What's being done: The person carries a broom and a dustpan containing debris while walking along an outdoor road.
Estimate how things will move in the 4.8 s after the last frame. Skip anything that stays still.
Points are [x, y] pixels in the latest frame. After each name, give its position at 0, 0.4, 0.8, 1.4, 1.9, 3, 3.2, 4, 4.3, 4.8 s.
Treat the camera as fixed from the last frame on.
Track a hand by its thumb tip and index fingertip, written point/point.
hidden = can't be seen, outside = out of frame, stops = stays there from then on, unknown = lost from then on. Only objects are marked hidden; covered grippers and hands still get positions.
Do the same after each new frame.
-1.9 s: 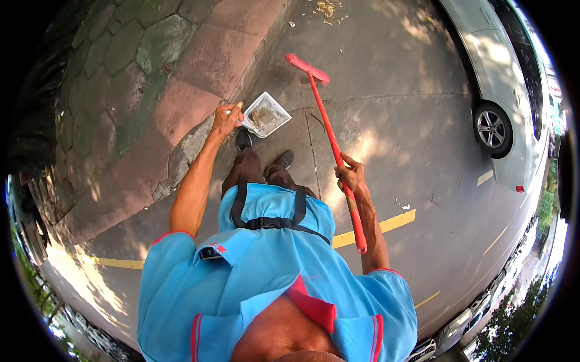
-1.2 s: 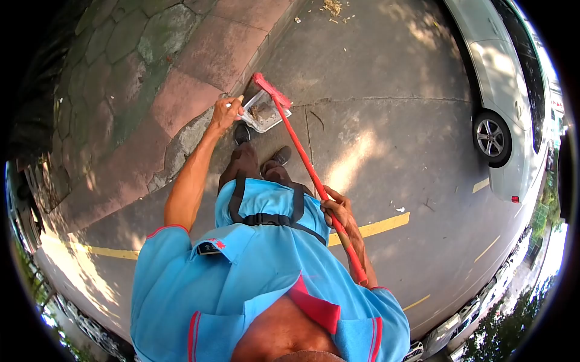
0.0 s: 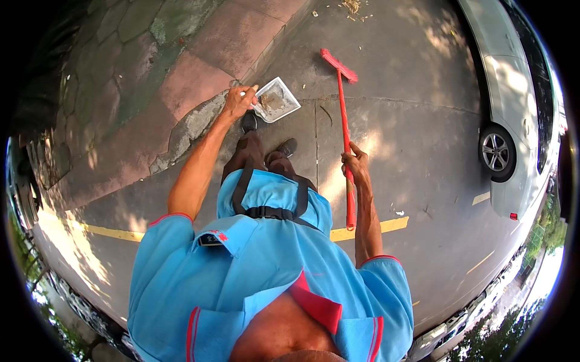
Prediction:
red broom: [346, 134] [309, 154] [353, 132] [314, 168] [347, 131] [319, 118] [323, 129] [310, 146] [329, 128] [310, 136]
white long-handled dustpan: [275, 100] [274, 102] [273, 102] [269, 105] [271, 103] [266, 101] [264, 100] [253, 105] stops
left hand: [256, 90]/[254, 103] [256, 87]/[255, 100] [256, 89]/[255, 102] [257, 92]/[256, 105] [257, 96]/[256, 107] [252, 94]/[251, 108] [247, 101]/[247, 115] [233, 103]/[237, 115] [238, 103]/[240, 117] [237, 107]/[240, 120]
right hand: [343, 155]/[350, 143] [327, 202]/[328, 185] [353, 154]/[359, 141] [332, 212]/[334, 196] [344, 149]/[351, 138] [323, 148]/[324, 134] [334, 170]/[336, 154] [334, 195]/[333, 175] [339, 165]/[342, 149] [320, 173]/[319, 162]

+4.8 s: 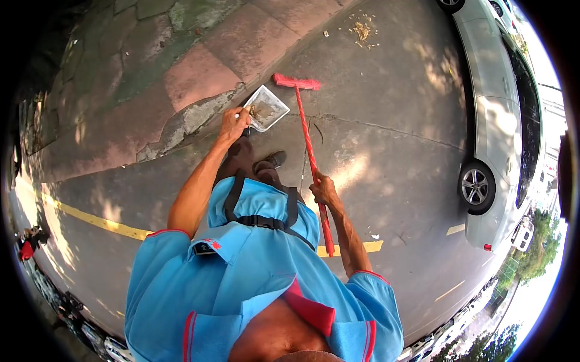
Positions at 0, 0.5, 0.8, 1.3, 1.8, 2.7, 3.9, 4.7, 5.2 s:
red broom: [310, 149] [333, 154] [320, 150] [322, 156] [306, 154] [303, 162] [321, 155] [314, 165] [335, 157]
white long-handled dustpan: [265, 109] [271, 108] [271, 108] [273, 108] [271, 108] [269, 108] [272, 107] [276, 108] [278, 113]
right hand: [314, 186]/[314, 176] [333, 189]/[339, 176] [318, 180]/[324, 166] [326, 196]/[330, 181] [311, 194]/[311, 180] [315, 208]/[315, 189] [327, 199]/[332, 183] [324, 210]/[327, 193] [335, 185]/[341, 174]

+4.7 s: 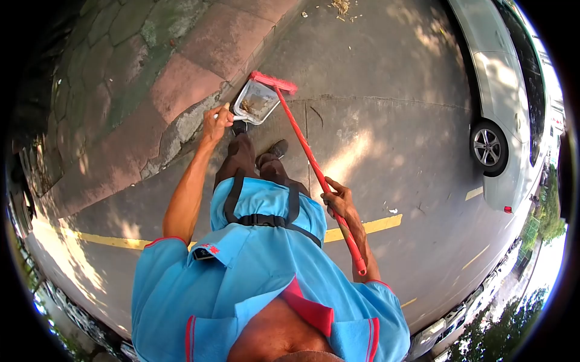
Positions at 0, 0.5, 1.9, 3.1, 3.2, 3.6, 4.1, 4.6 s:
red broom: [307, 152] [331, 139] [290, 184] [270, 201] [273, 207] [313, 195] [267, 206] [300, 185]
white long-handled dustpan: [256, 102] [259, 106] [227, 152] [226, 156] [233, 158] [240, 162] [234, 163] [225, 156]
left hand: [227, 105]/[231, 118] [229, 106]/[232, 119] [228, 168]/[226, 176] [221, 167]/[221, 175] stops
right hand: [325, 198]/[327, 179] [335, 169]/[340, 156] [289, 210]/[297, 196] [278, 230]/[282, 214] [279, 233]/[283, 218] [305, 210]/[312, 200] [275, 233]/[274, 216] [297, 209]/[307, 194]

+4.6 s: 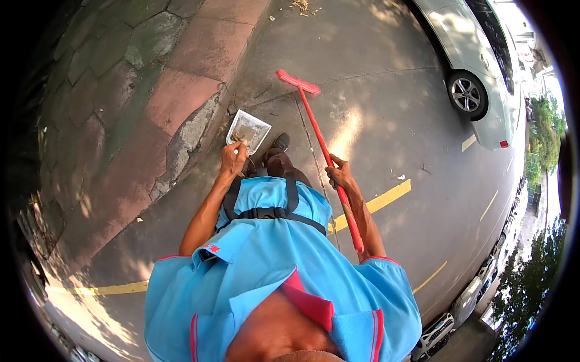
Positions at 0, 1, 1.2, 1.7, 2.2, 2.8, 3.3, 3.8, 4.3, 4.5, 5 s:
red broom: [323, 147] [309, 143] [303, 157] [311, 156] [311, 169] [310, 154] [293, 174] [290, 136] [287, 172] [292, 150] [276, 169]
white long-handled dustpan: [247, 132] [239, 132] [236, 132] [235, 134] [233, 139] [233, 143] [224, 148] [218, 152] [217, 153] [217, 151] [214, 155]
left hand: [244, 142]/[245, 154] [242, 143]/[243, 153] [239, 142]/[241, 152] [242, 146]/[242, 154] [243, 154]/[241, 162] [237, 155]/[238, 163] [230, 154]/[231, 166] [217, 163]/[221, 168] stops
right hand: [327, 169]/[330, 155] [315, 166]/[317, 152] [313, 180]/[314, 166] [324, 185]/[327, 170] [323, 195]/[321, 180] [321, 181]/[323, 165] [320, 202]/[314, 186] [296, 154]/[295, 139] [313, 198]/[307, 183] [310, 175]/[306, 158] [292, 190]/[290, 177]

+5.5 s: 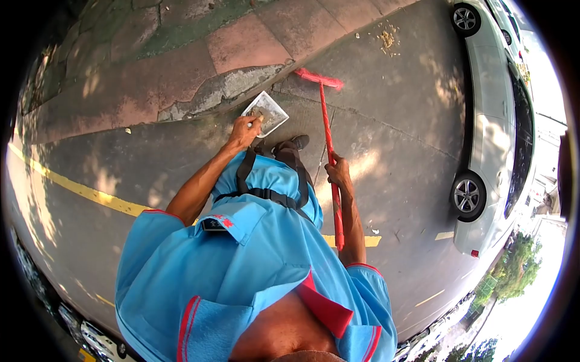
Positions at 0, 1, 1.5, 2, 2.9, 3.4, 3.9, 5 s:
red broom: [329, 145] [323, 148] [322, 157] [308, 165] [307, 164] [336, 156] [313, 168] [324, 155]
right hand: [328, 166]/[333, 151] [323, 172]/[325, 157] [328, 192]/[332, 176] [320, 192]/[320, 179] [313, 192]/[317, 181] [332, 179]/[339, 167] [320, 205]/[322, 190] [327, 187]/[332, 170]

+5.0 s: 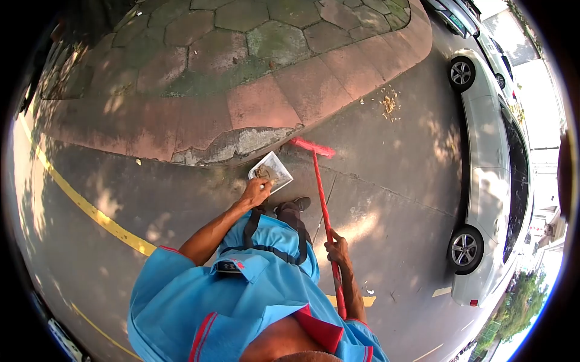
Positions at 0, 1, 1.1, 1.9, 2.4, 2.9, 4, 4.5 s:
red broom: [325, 215] [330, 213] [326, 211] [331, 220] [310, 228] [328, 211] [306, 225] [323, 214]
white long-handled dustpan: [270, 173] [275, 175] [276, 175] [277, 175] [277, 176] [280, 175] [273, 175] [261, 180]
right hand: [326, 245]/[332, 230] [329, 231]/[334, 219] [324, 228]/[329, 216] [330, 242]/[335, 230] [318, 259]/[319, 247] [325, 221]/[330, 212] [314, 251]/[316, 239] [323, 237]/[327, 223]

